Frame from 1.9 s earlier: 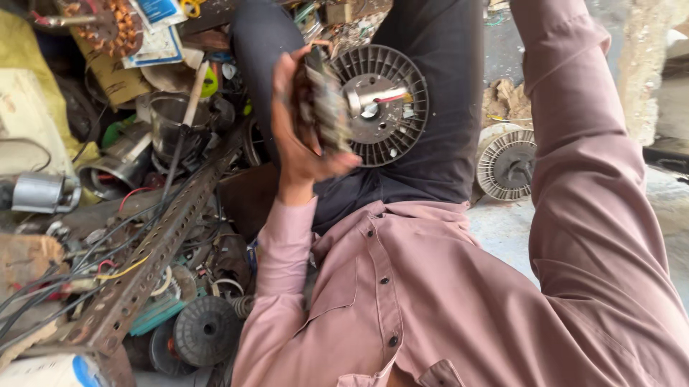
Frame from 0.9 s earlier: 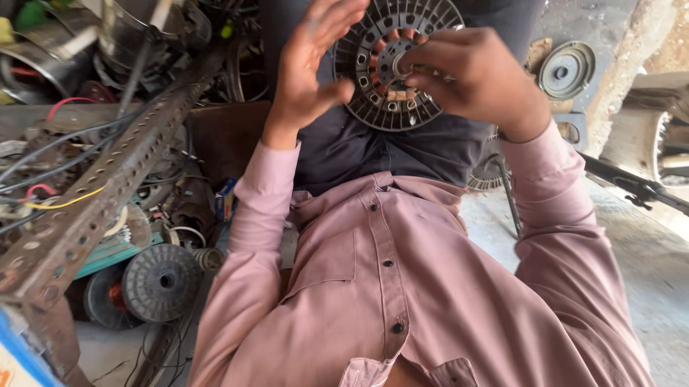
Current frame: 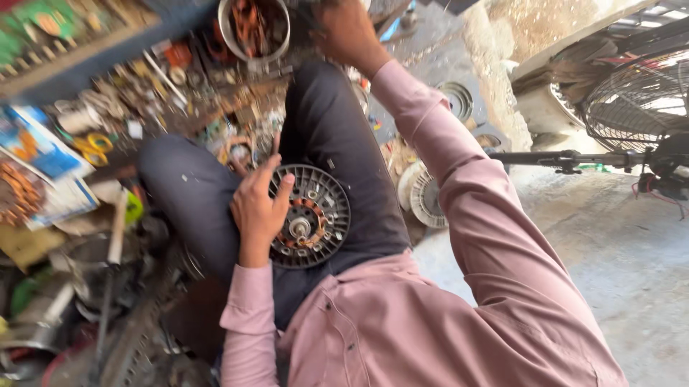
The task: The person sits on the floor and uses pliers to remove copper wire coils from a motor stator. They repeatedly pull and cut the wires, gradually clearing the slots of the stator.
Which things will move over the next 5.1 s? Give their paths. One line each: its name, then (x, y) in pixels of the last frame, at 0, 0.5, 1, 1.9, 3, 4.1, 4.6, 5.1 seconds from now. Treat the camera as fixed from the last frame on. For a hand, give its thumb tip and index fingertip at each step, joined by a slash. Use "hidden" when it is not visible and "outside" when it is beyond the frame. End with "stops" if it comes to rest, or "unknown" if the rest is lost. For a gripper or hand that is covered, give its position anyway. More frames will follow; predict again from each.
motor stator with copper coils: (299, 226) (325, 186) (333, 170) (335, 166) (332, 165) (333, 163) (341, 164) (345, 162)
blue-handled needle-nose pliers: hidden (467, 87) (402, 195) (393, 190) (379, 180) (379, 187) (396, 168) (400, 157)
left hand: (293, 170)/(279, 152) (326, 205)/(334, 152) (361, 181)/(342, 138) (362, 171)/(354, 133) (353, 167)/(341, 130) (354, 165)/(341, 130) (366, 199)/(354, 133) (364, 186)/(361, 142)
right hand: (318, 33)/(327, 20) (476, 79)/(461, 75) (427, 216)/(402, 203) (415, 209)/(396, 203) (391, 194)/(377, 191) (378, 206)/(384, 199) (400, 208)/(390, 182) (413, 188)/(413, 167)

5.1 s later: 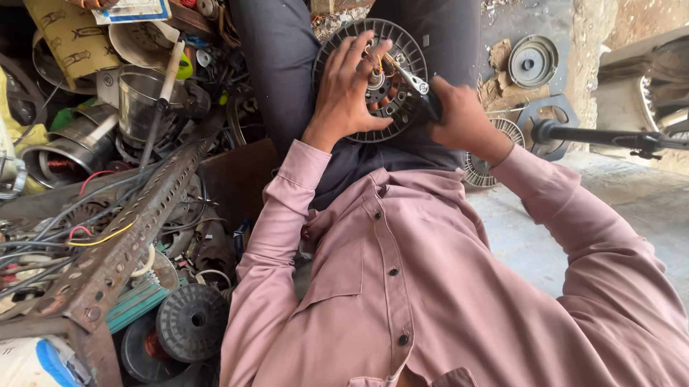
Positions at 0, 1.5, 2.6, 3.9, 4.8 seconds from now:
motor stator with copper coils: (372, 81) (374, 83) (367, 71) (372, 92) (372, 97)
blue-handled needle-nose pliers: (423, 90) (422, 98) (425, 105) (416, 114) (412, 118)
left hand: (389, 117)/(389, 45) (367, 127)/(408, 57) (383, 93)/(365, 72) (391, 117)/(390, 54) (399, 102)/(393, 49)
right hand: (436, 122)/(435, 98) (435, 135)/(426, 116) (463, 126)/(429, 122) (427, 147)/(430, 127) (427, 141)/(430, 119)

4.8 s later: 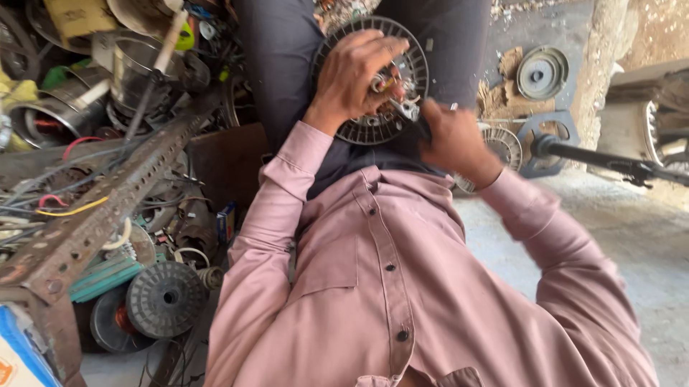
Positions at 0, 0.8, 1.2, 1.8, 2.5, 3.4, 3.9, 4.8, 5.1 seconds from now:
blue-handled needle-nose pliers: (412, 112) (425, 110) (419, 102) (420, 126) (381, 116) (440, 87) stops
left hand: (404, 91)/(404, 35) (395, 99)/(406, 33) (397, 104)/(408, 33) (402, 95)/(399, 11) (372, 118)/(373, 56) (381, 115)/(378, 106) (386, 92)/(416, 41) (391, 90)/(403, 40) (391, 88)/(397, 45)
right hand: (424, 137)/(431, 115) (454, 135)/(422, 128) (438, 124)/(434, 107) (423, 151)/(429, 135) (389, 160)/(372, 138) (420, 118)/(427, 92) (409, 102)/(414, 83) (392, 104)/(386, 110) (402, 91)/(395, 92)

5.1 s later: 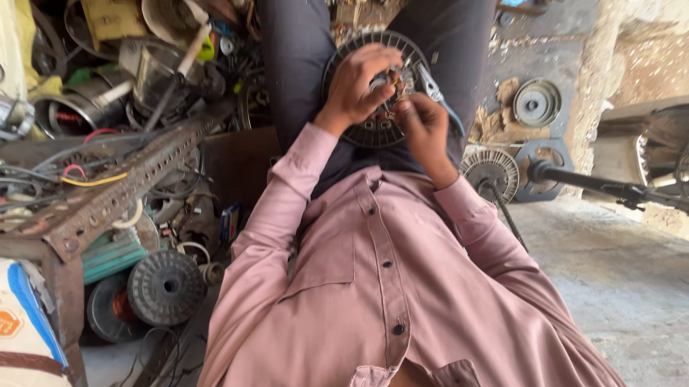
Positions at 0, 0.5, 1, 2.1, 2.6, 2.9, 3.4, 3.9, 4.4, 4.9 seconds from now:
blue-handled needle-nose pliers: (435, 95) (435, 95) (444, 103) (406, 111) (402, 115) (410, 100) (410, 110) (397, 116) (405, 114) (409, 113)
left hand: (393, 90)/(399, 59) (382, 91)/(370, 61) (392, 89)/(385, 65) (384, 66)/(394, 39) (391, 85)/(395, 28) (396, 91)/(382, 24) (399, 86)/(377, 27) (400, 88)/(382, 27) (397, 88)/(371, 24) (388, 101)/(378, 25)
right hand: (403, 99)/(397, 101) (434, 65)/(446, 42) (448, 124)/(454, 118) (401, 143)/(415, 119) (403, 139)/(407, 130) (422, 125)/(435, 109) (415, 132)/(424, 121) (408, 143)/(391, 137) (436, 138)/(385, 121) (414, 134)/(407, 138)

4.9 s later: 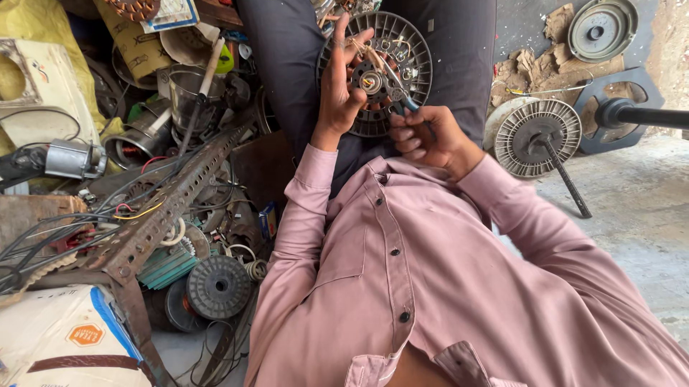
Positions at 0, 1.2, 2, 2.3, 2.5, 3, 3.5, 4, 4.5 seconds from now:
motor stator with copper coils: (369, 81) (377, 62) (374, 71) (373, 70) (372, 72) (373, 72) (372, 75) (375, 78) (377, 78)
blue-handled needle-nose pliers: (403, 97) (416, 84) (396, 98) (397, 98) (409, 96) (408, 96) (425, 114) (440, 101) (417, 119)
left hand: (360, 98)/(342, 18) (394, 82)/(350, 37) (368, 89)/(356, 38) (367, 96)/(347, 36) (372, 99)/(338, 33) (374, 94)/(341, 33) (388, 88)/(355, 43) (382, 87)/(357, 43) (392, 72)/(380, 22)
right hand: (410, 119)/(405, 124) (420, 108)/(429, 96) (432, 119)/(372, 121) (417, 127)/(404, 129) (429, 118)/(432, 107) (435, 120)/(396, 122) (438, 149)/(410, 133) (459, 131)/(463, 99) (455, 148)/(396, 140)

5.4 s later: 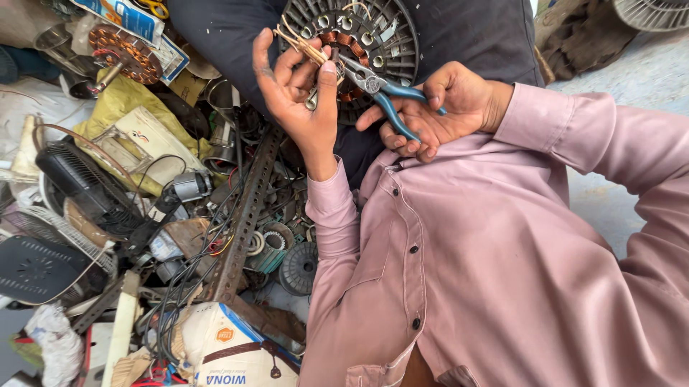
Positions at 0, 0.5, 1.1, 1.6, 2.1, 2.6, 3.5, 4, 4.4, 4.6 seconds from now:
motor stator with copper coils: (337, 70) (335, 58) (330, 63) (334, 66) (336, 51) (330, 54) (327, 52) (326, 52) (318, 54) (320, 55)
blue-handled needle-nose pliers: (378, 89) (380, 80) (424, 60) (407, 52) (398, 50) (379, 39) (390, 32) (389, 27) (375, 9) (373, 5)
left hand: (329, 62)/(265, 34) (328, 73)/(265, 51) (366, 79)/(320, 33) (330, 17)/outside outside outside outside outside (278, 44)/outside (279, 46)/outside
right hand: (441, 98)/(362, 130) (442, 99)/(357, 124) (447, 106)/(442, 50) (441, 102)/(434, 77) (428, 73)/(409, 39) (408, 65)/(393, 38) (415, 74)/(391, 17) (432, 61)/(420, 53) (429, 36)/outside (423, 12)/outside

